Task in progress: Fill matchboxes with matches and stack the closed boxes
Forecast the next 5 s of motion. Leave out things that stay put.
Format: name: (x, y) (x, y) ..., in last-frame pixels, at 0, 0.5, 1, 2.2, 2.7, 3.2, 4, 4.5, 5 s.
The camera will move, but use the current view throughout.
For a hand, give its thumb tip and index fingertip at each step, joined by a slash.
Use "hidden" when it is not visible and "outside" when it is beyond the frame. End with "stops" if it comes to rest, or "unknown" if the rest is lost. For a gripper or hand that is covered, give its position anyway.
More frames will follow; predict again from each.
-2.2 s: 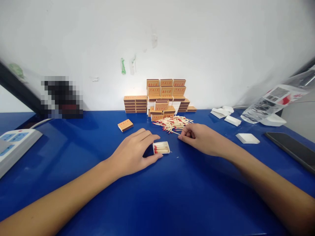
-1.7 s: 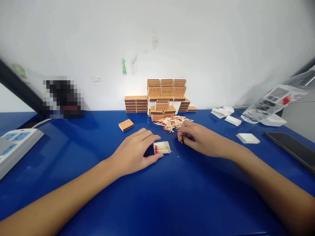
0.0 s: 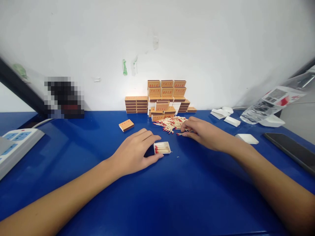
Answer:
red-tipped match: (180, 134) (172, 136) (164, 143) hidden hidden hidden hidden hidden hidden
red-tipped match: hidden hidden hidden hidden (171, 128) (174, 128) (162, 143) (163, 146) hidden
left hand: (162, 153)/(163, 140) (163, 154)/(163, 139) (163, 154)/(164, 137) (164, 156)/(163, 147) (163, 156)/(163, 146) (162, 154)/(161, 144) stops
right hand: (183, 132)/(185, 133) (176, 136)/(178, 140) (170, 142)/(171, 144) (175, 127)/(171, 128) (173, 128)/(174, 130) (174, 128)/(176, 131) (168, 143)/(166, 144) (170, 144)/(173, 148) (169, 147)/(172, 146)

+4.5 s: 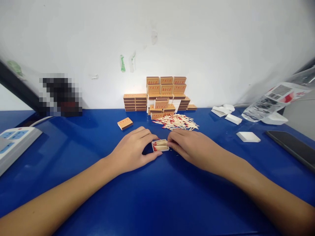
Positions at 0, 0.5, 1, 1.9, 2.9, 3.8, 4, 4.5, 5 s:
right hand: (169, 142)/(172, 147) (168, 145)/(171, 145) (170, 144)/(171, 148) (168, 143)/(169, 146) (169, 142)/(169, 145) (183, 129)/(181, 132) (203, 131)/(205, 134) (197, 132)/(196, 131) (192, 132)/(196, 135)

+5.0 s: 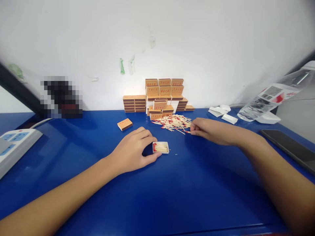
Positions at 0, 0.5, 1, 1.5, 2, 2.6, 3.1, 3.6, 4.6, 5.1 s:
red-tipped match: (189, 132) (167, 145) (163, 148) (162, 149) hidden hidden hidden hidden hidden hidden
small bunch of red-tipped matches: hidden hidden hidden hidden hidden hidden (166, 129) (166, 129) (170, 134) (169, 136)
right hand: (190, 132)/(194, 134) (175, 144)/(175, 148) (169, 144)/(174, 145) (170, 145)/(174, 150) (168, 146)/(167, 150) (182, 131)/(186, 134) (169, 129)/(174, 131) (170, 130)/(175, 131) (176, 132)/(175, 134) (172, 134)/(172, 137)

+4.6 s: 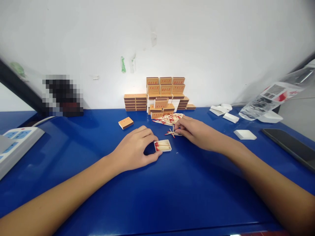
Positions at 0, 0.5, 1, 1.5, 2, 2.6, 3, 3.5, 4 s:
small bunch of red-tipped matches: (171, 133) (170, 135) (171, 134) (174, 134) (171, 134) (172, 134) (172, 133) (165, 144) (166, 145)
right hand: (177, 130)/(176, 132) (173, 133)/(173, 136) (175, 132)/(175, 133) (185, 133)/(186, 137) (172, 134)/(174, 134) (174, 134)/(179, 136) (177, 133)/(181, 137) (175, 143)/(174, 149) (175, 143)/(179, 148)

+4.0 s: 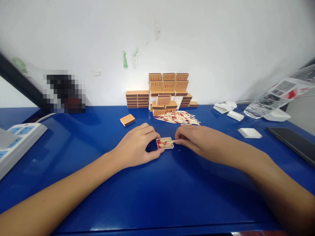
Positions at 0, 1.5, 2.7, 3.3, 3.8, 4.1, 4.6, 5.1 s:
right hand: (178, 140)/(181, 145) (174, 139)/(178, 144) (169, 139)/(170, 141) (170, 141)/(170, 143) (170, 139)/(171, 141) (174, 137)/(175, 139) (174, 144)/(177, 146) (171, 143)/(174, 145)

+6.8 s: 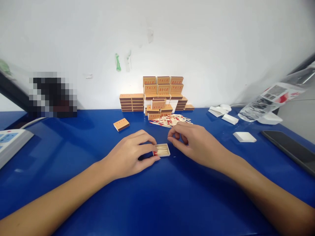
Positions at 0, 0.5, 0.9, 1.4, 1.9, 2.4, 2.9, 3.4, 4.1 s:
white matchbox inner tray: (161, 151) (161, 150) (159, 149) (159, 149) (155, 134) (157, 134) (154, 135) (150, 148) hidden
orange matchbox sleeve: (189, 108) (189, 108) (189, 108) (192, 104) (169, 129) (172, 131) (165, 134) (157, 143) (123, 88)
left hand: (159, 156)/(159, 153) (158, 157)/(157, 155) (157, 155)/(159, 139) (156, 154)/(156, 144) (152, 142)/(148, 133) (153, 143)/(150, 131) (156, 145)/(151, 131) (160, 159)/(159, 132) (120, 93)/(118, 87)
right hand: (172, 138)/(171, 140) (171, 135)/(171, 138) (196, 104)/(199, 108) (193, 104)/(199, 108) (171, 125)/(177, 135) (174, 130)/(183, 137) (170, 131)/(172, 137) (164, 147)/(153, 145) (172, 132)/(167, 131)

